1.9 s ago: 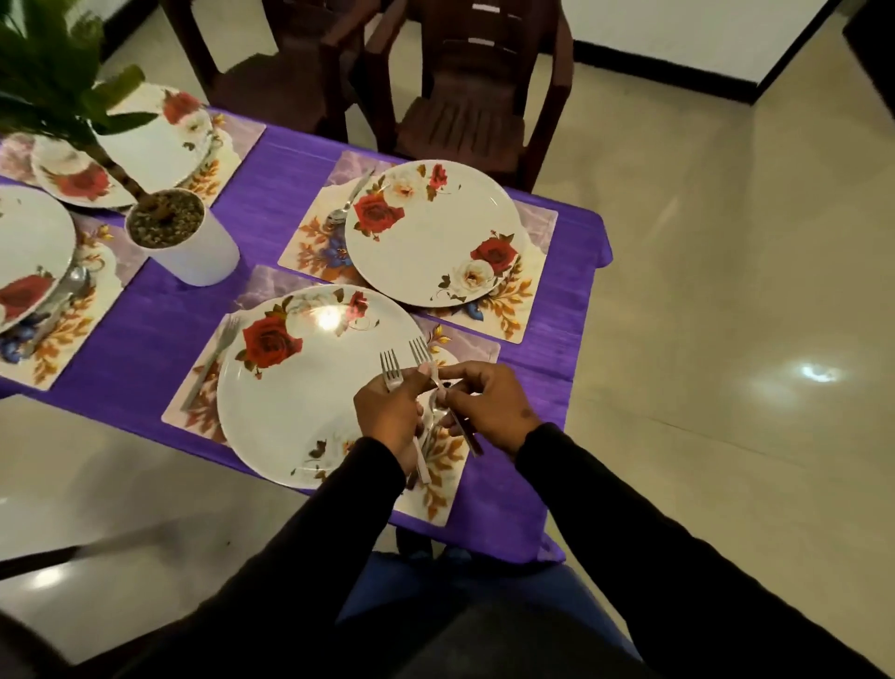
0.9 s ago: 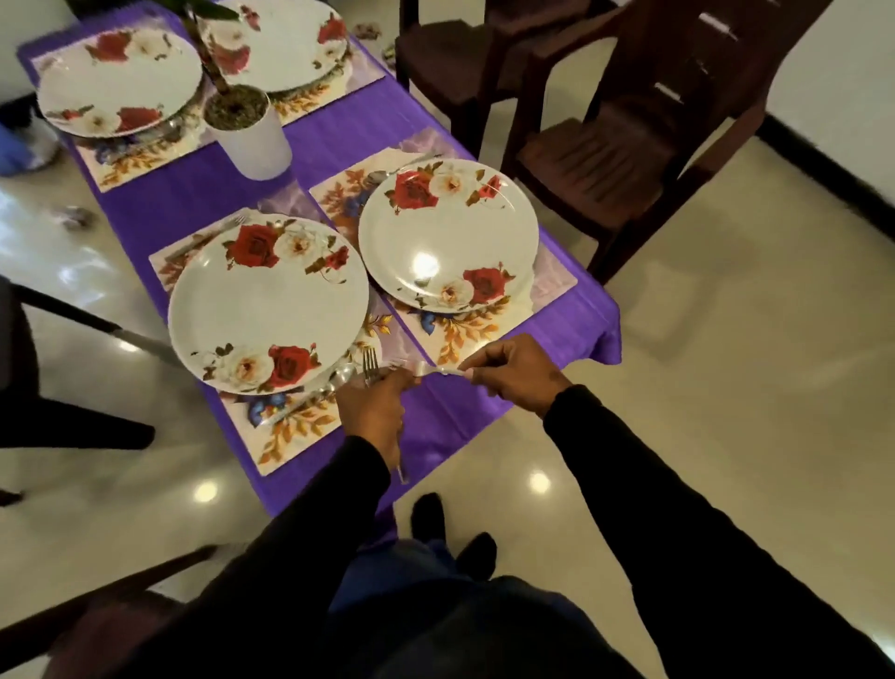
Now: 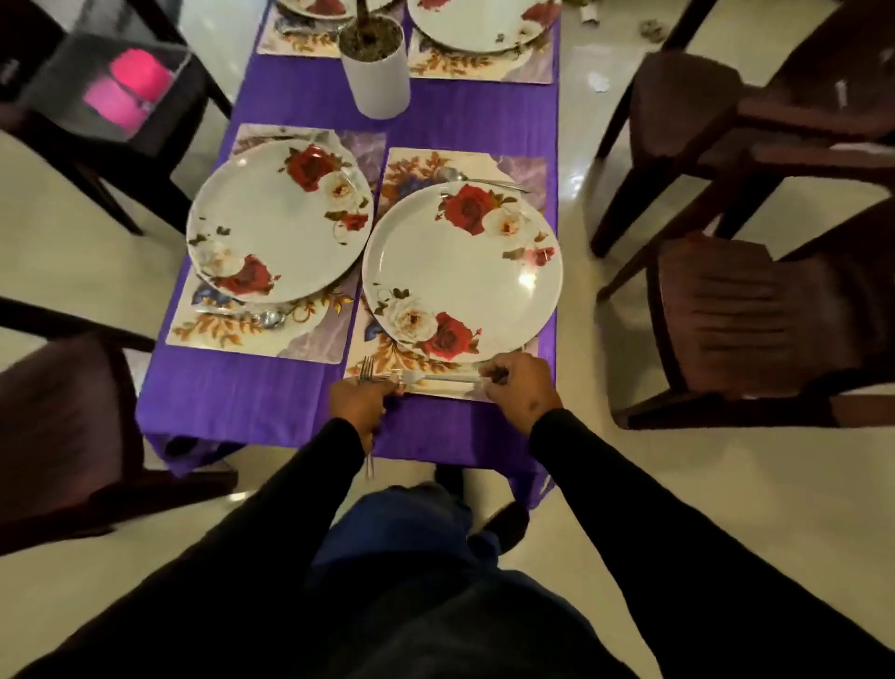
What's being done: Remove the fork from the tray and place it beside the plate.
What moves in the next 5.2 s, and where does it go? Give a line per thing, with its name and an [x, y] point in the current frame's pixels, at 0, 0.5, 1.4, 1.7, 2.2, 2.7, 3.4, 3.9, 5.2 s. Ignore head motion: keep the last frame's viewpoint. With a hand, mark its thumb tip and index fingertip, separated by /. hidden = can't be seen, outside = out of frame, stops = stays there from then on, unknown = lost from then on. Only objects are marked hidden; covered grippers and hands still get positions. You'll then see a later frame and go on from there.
silver fork: [368, 409] [369, 377] [363, 350] [370, 329] [370, 326] [370, 325] [403, 311] [534, 276] [491, 129]
left hand: [396, 385]/[390, 388] [413, 372]/[394, 384] [400, 339]/[395, 355] [403, 332]/[388, 347] [405, 331]/[388, 347] [402, 334]/[392, 347] [442, 299]/[434, 314] [496, 241]/[512, 235] [474, 134]/[479, 129]
right hand: [485, 384]/[482, 369] [487, 377]/[486, 372] [500, 336]/[509, 327] [530, 307]/[562, 277] [535, 311]/[561, 279] [535, 314]/[561, 279] [524, 276]/[535, 246] [544, 242]/[554, 269] [512, 131]/[526, 137]

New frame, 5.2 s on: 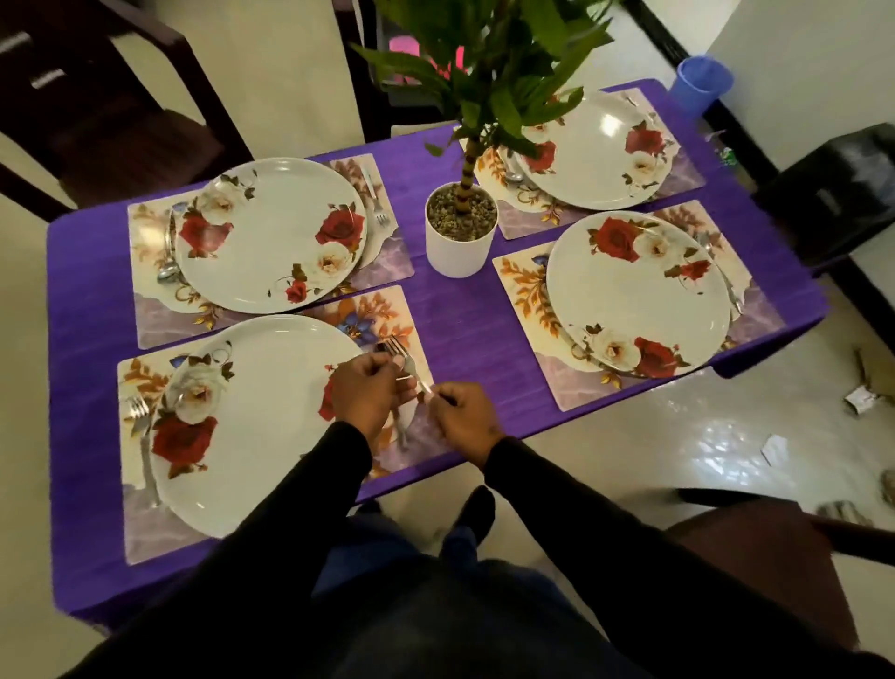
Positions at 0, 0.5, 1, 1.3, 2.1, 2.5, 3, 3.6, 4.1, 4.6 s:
silver fork: [417, 378] [496, 347] [546, 335] [542, 337] [542, 336] [538, 336] [557, 344] [552, 330] stops
left hand: [396, 363]/[404, 366] [489, 324]/[490, 330] [543, 316]/[537, 324] [541, 313]/[534, 316] [528, 312]/[527, 320] [531, 313]/[536, 317] [535, 297]/[534, 303] [618, 299]/[613, 306] [662, 316]/[644, 308] [657, 316]/[639, 306]
right hand: [427, 400]/[427, 420] [509, 365]/[504, 379] [565, 365]/[589, 375] [571, 372]/[572, 373] [566, 371]/[553, 345] [564, 376]/[548, 344] [570, 321]/[566, 316] [695, 300]/[697, 284] [705, 288]/[698, 265] [705, 286]/[697, 271]

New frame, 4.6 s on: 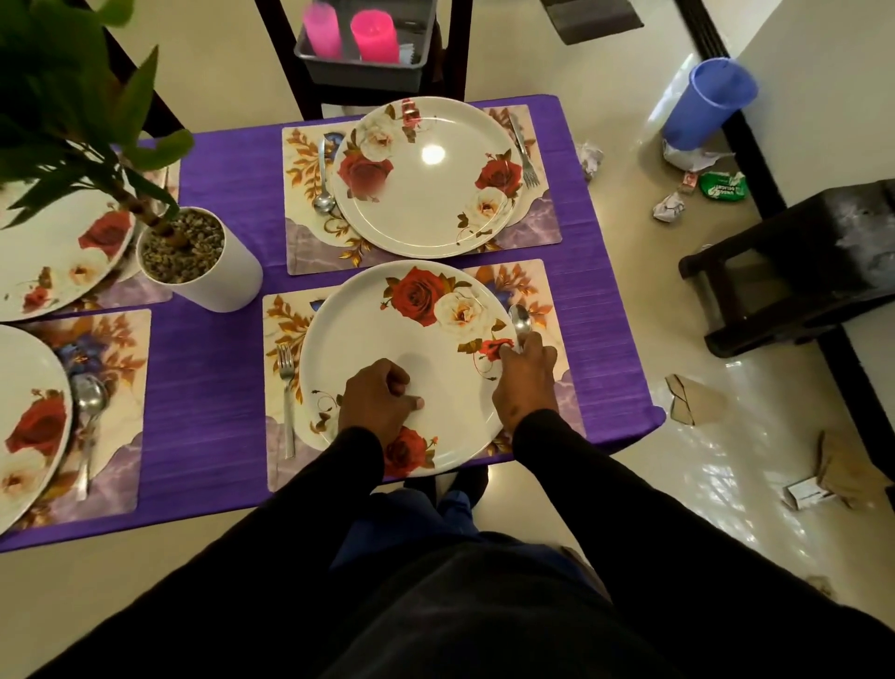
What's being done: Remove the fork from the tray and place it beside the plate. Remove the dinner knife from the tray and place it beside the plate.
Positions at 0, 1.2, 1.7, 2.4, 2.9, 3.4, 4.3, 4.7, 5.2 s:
left hand: [423, 399]/[405, 384] [486, 324]/[479, 333] [647, 274]/[639, 272] [658, 184]/[658, 196] [616, 21]/[615, 16] outside outside [402, 8]/[395, 14] [393, 25]/[393, 12]
right hand: [502, 370]/[504, 350] [505, 328]/[505, 315] [672, 277]/[663, 269] [688, 148]/[669, 148] outside outside outside [388, 19]/[398, 13] [388, 33]/[390, 33]

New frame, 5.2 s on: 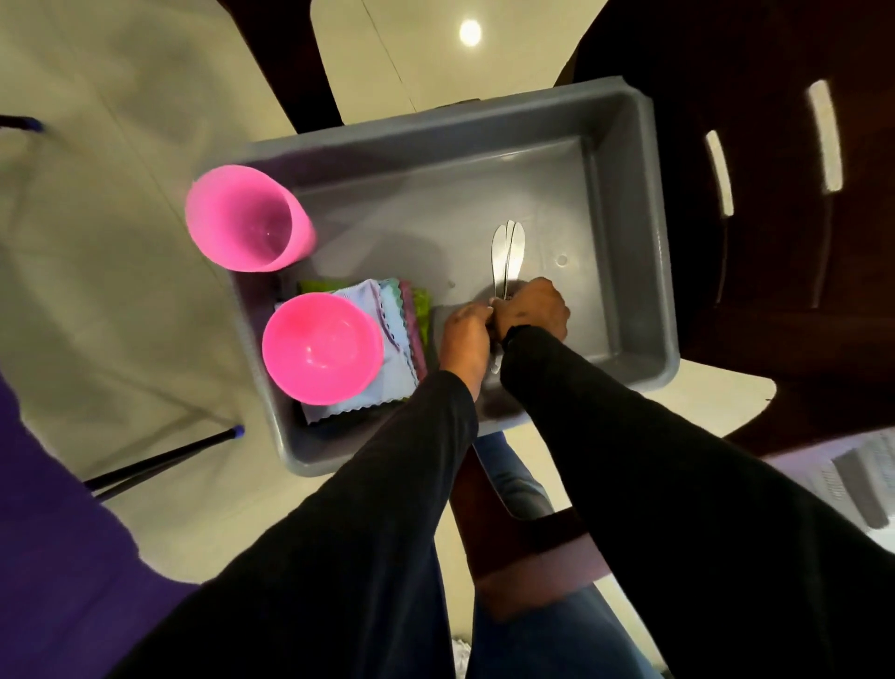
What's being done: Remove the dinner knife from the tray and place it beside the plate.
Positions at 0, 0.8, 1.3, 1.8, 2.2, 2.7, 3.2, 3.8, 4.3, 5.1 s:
silver dinner knife: [509, 287] [503, 290] [500, 291] [188, 577] outside outside outside outside outside outside
silver dinner knife: [505, 287] [502, 290] [490, 293] [149, 604] outside outside outside outside outside outside
silver dinner knife: [502, 287] [499, 290] [481, 294] [121, 624] outside outside outside outside outside outside
silver dinner knife: [499, 287] [498, 290] [467, 296] [68, 663] outside outside outside outside outside outside
left hand: [487, 317]/[502, 317] [493, 304]/[509, 306] [470, 259]/[494, 276] outside/[102, 506] outside outside outside outside outside outside
right hand: [493, 295]/[505, 291] [497, 296]/[497, 300] [465, 301]/[460, 313] outside unknown

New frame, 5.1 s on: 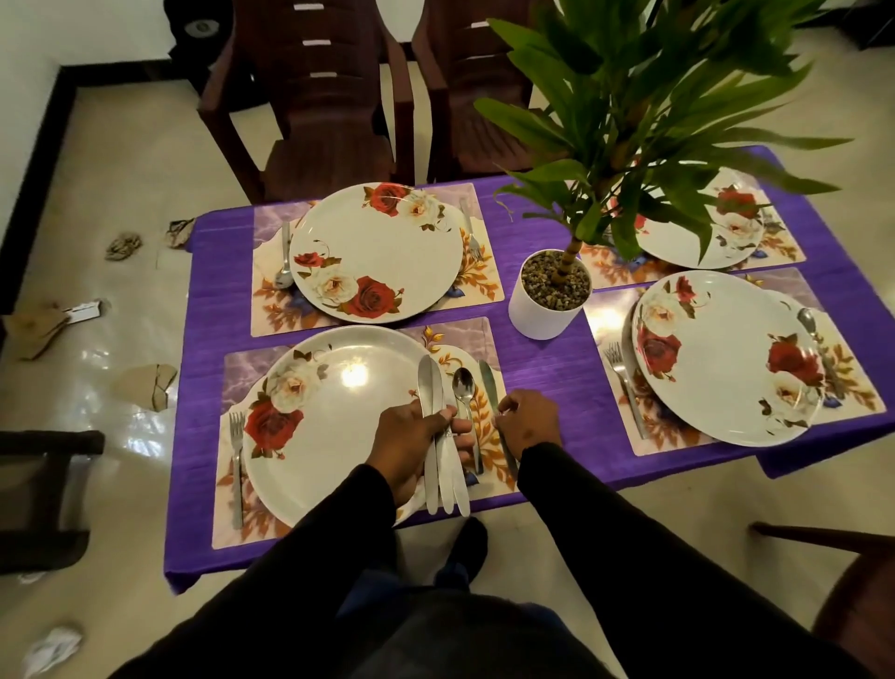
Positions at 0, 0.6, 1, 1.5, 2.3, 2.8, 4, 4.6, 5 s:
silver dinner knife: [449, 438] [450, 444] [445, 439] [454, 438] [611, 412] [795, 379] [845, 358] [836, 359] [844, 358]
silver dinner knife: [441, 438] [443, 444] [438, 439] [439, 437] [576, 434] [751, 406] [815, 371] [832, 366] [832, 363]
silver dinner knife: [428, 435] [431, 441] [427, 437] [421, 434] [557, 429] [734, 397] [799, 370] [816, 365] [816, 361]
left hand: [450, 409]/[460, 413] [455, 415]/[459, 416] [447, 412]/[451, 416] [449, 416]/[446, 415] [590, 417]/[587, 421] [760, 390]/[759, 389] [824, 355]/[813, 362] [838, 344]/[828, 350] [837, 341]/[832, 347]
right hand: [497, 414]/[499, 409] [498, 411]/[501, 410] [486, 384]/[500, 381] [453, 413]/[451, 420] [607, 398]/[605, 403] [782, 372]/[763, 374] [835, 344]/[827, 342] [835, 341]/[831, 344] [844, 335]/[840, 340]

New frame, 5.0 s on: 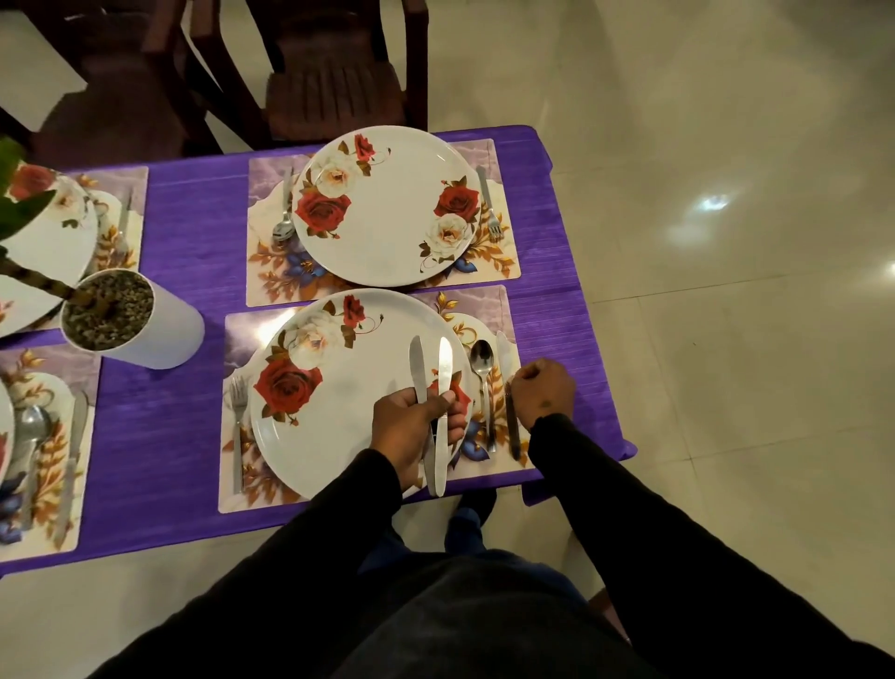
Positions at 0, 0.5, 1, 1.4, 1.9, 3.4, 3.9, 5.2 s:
silver dinner knife: [509, 400] [510, 425] stops
silver dinner knife: [442, 417] [461, 405] [460, 397] [484, 365] [583, 302] [625, 2] outside [261, 88]
silver dinner knife: [424, 414] [439, 405] [432, 410] [451, 380] [553, 327] [598, 38] outside [351, 88]
left hand: [451, 391]/[455, 396] [462, 380]/[465, 385] [458, 379]/[460, 382] [476, 343]/[481, 344] [572, 294]/[570, 299] [602, 0]/[599, 16] outside [315, 82]/[314, 84]
right hand: [524, 371]/[522, 377] [460, 362]/[458, 374] [463, 354]/[458, 367] [482, 339]/[480, 361] [598, 307]/[581, 303] [648, 6]/[637, 2] outside [267, 81]/[266, 80]

